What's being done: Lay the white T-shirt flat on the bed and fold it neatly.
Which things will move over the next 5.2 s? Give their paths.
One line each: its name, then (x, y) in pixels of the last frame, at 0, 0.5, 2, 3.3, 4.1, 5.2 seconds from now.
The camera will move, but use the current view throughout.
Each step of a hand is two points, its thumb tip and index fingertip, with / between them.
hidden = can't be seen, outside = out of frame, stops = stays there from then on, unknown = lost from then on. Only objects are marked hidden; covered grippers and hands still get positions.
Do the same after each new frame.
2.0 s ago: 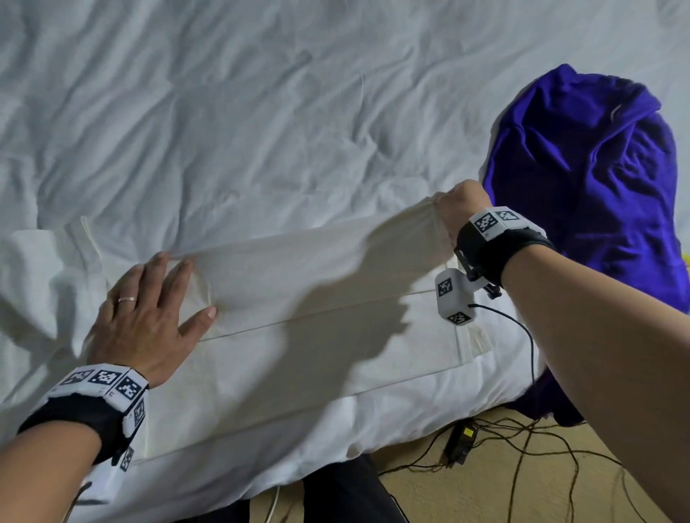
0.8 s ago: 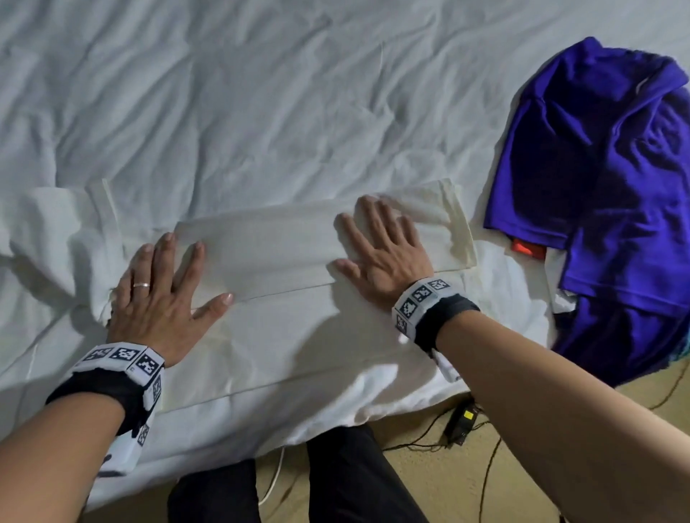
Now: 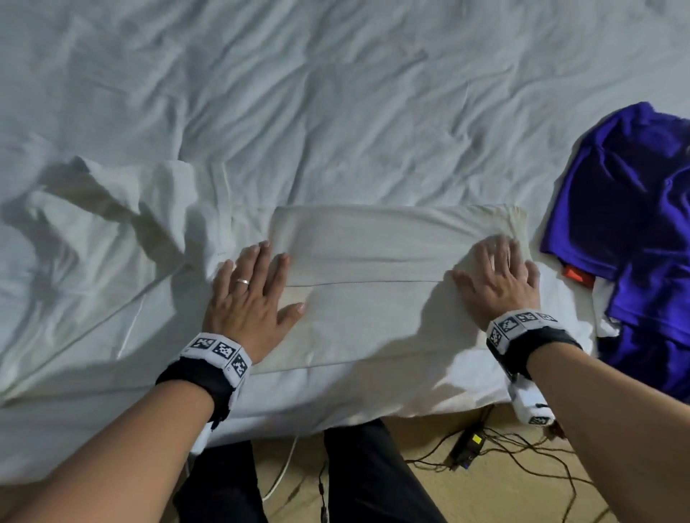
white T-shirt with football player print: (280, 291) (261, 292) (263, 301) (217, 288) (217, 278) (240, 292)
left hand: (299, 306)/(281, 261) (64, 370)/(64, 312) (55, 366)/(62, 365) (25, 200)/(30, 202) (26, 181)/(39, 204) (80, 279)/(86, 231)
right hand: (457, 270)/(479, 244) (185, 199)/(228, 183) (215, 348)/(210, 345) (61, 289)/(94, 289) (168, 213)/(162, 197) (87, 353)/(110, 313)

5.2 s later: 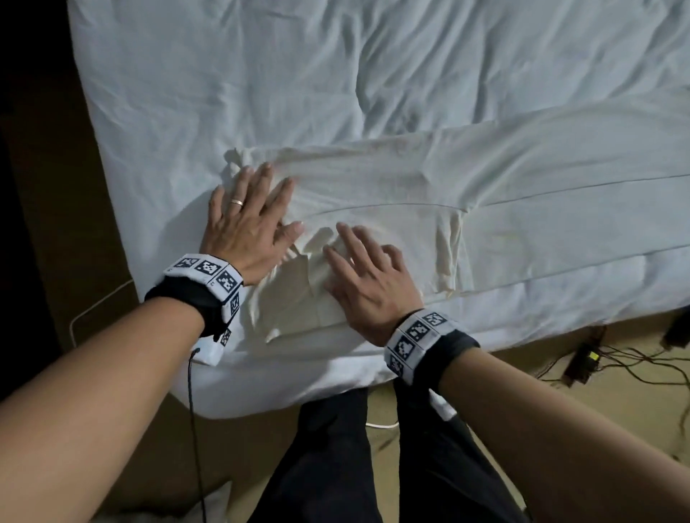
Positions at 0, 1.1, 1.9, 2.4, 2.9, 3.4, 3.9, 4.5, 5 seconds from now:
white T-shirt with football player print: (469, 210) (475, 207) (476, 205) (490, 206) (503, 206) (472, 213) (508, 208) (502, 214) (375, 253)
left hand: (301, 222)/(288, 177) (295, 211)/(276, 169) (269, 159)/(258, 168) (339, 207)/(333, 162) (426, 236)/(406, 188) (676, 255)/(657, 230) outside (661, 234)/(635, 225) (327, 329)/(319, 357)
right hand: (329, 289)/(330, 253) (337, 292)/(344, 296) (432, 135)/(424, 142) (405, 184)/(399, 155) (492, 203)/(487, 159) outside/(689, 102) outside (670, 48)/(668, 65) (319, 165)/(323, 175)

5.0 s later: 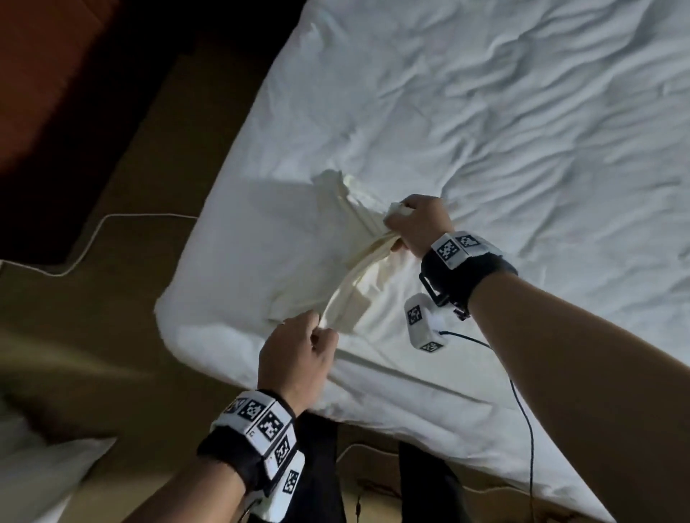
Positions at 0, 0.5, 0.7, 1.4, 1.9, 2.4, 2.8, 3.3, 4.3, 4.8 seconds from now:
white T-shirt with football player print: (394, 302) (384, 289) (405, 286) (409, 290) (411, 292) (413, 292) (505, 192) (407, 307) (414, 273) (387, 95)
left hand: (327, 332)/(309, 348) (283, 301)/(272, 317) (308, 292)/(296, 275) (386, 279)/(386, 227) (368, 259)/(364, 219) (372, 215)/(369, 207) (404, 166)/(415, 152) (329, 392)/(316, 388) (356, 225)/(350, 218) (325, 36)/(297, 6)
right hand: (392, 218)/(391, 226) (352, 198)/(352, 206) (428, 198)/(426, 206) (462, 302)/(482, 270) (493, 299)/(501, 268) (525, 265)/(527, 267) (661, 243)/(650, 241) (501, 412)/(495, 408) (516, 279)/(522, 267) (480, 105)/(495, 101)

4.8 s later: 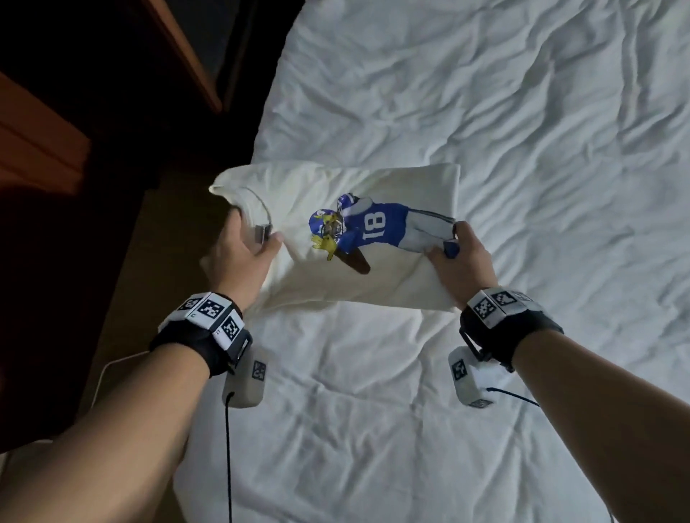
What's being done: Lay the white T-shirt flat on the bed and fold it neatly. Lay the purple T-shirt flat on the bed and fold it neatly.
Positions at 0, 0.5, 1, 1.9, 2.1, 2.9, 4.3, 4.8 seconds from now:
left hand: (277, 234)/(245, 210) (298, 311)/(303, 279) (266, 316)/(264, 304) outside outside outside unknown
right hand: (431, 247)/(443, 236) (417, 292)/(421, 289) (436, 323)/(431, 328) outside outside outside unknown

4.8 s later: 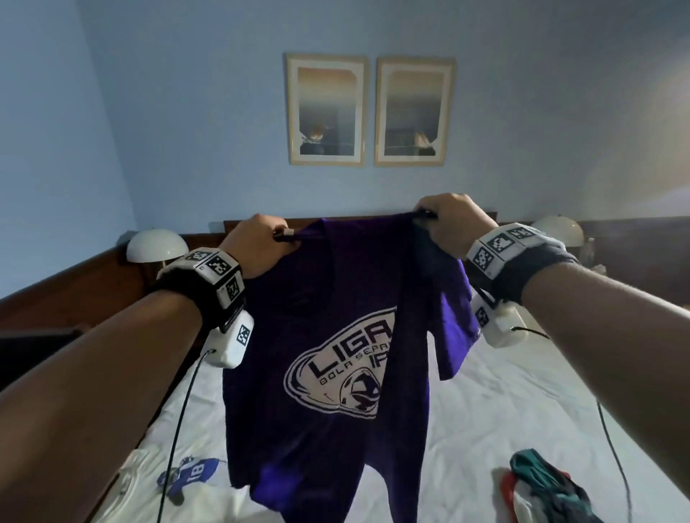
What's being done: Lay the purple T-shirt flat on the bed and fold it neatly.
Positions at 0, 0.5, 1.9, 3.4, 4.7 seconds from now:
purple T-shirt: (340, 356) (382, 381) (399, 397) (391, 325) (393, 351)
left hand: (298, 242)/(281, 249) (384, 302)/(363, 294) (391, 268)/(383, 276) (370, 202)/(369, 216) (325, 267)/(313, 279)
right hand: (419, 218)/(414, 220) (392, 242)/(380, 243) (419, 356)/(424, 358) (388, 229)/(400, 229) (457, 317)/(470, 320)

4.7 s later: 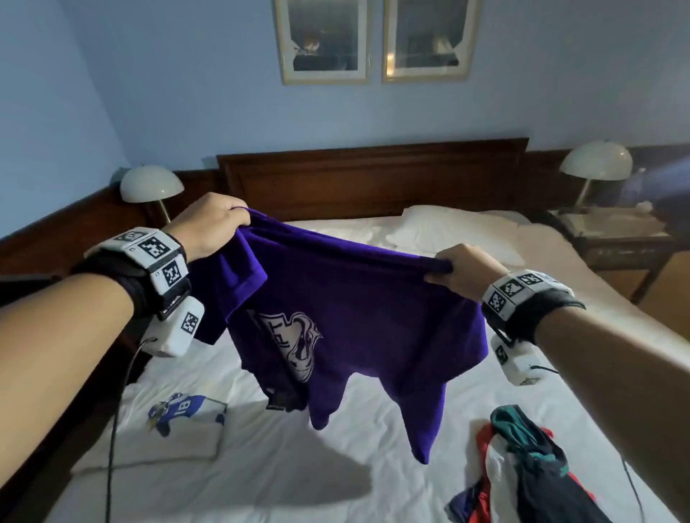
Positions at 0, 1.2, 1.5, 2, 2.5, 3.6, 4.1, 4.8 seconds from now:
purple T-shirt: (340, 318) (316, 255) (304, 304) (317, 451) (315, 447) (305, 461) (296, 464) (281, 481)
left hand: (246, 218)/(236, 233) (228, 192)/(230, 192) (227, 305)/(219, 307) outside outside outside outside outside
right hand: (426, 278)/(441, 283) (404, 222)/(416, 230) (408, 314)/(414, 322) outside outside outside outside outside

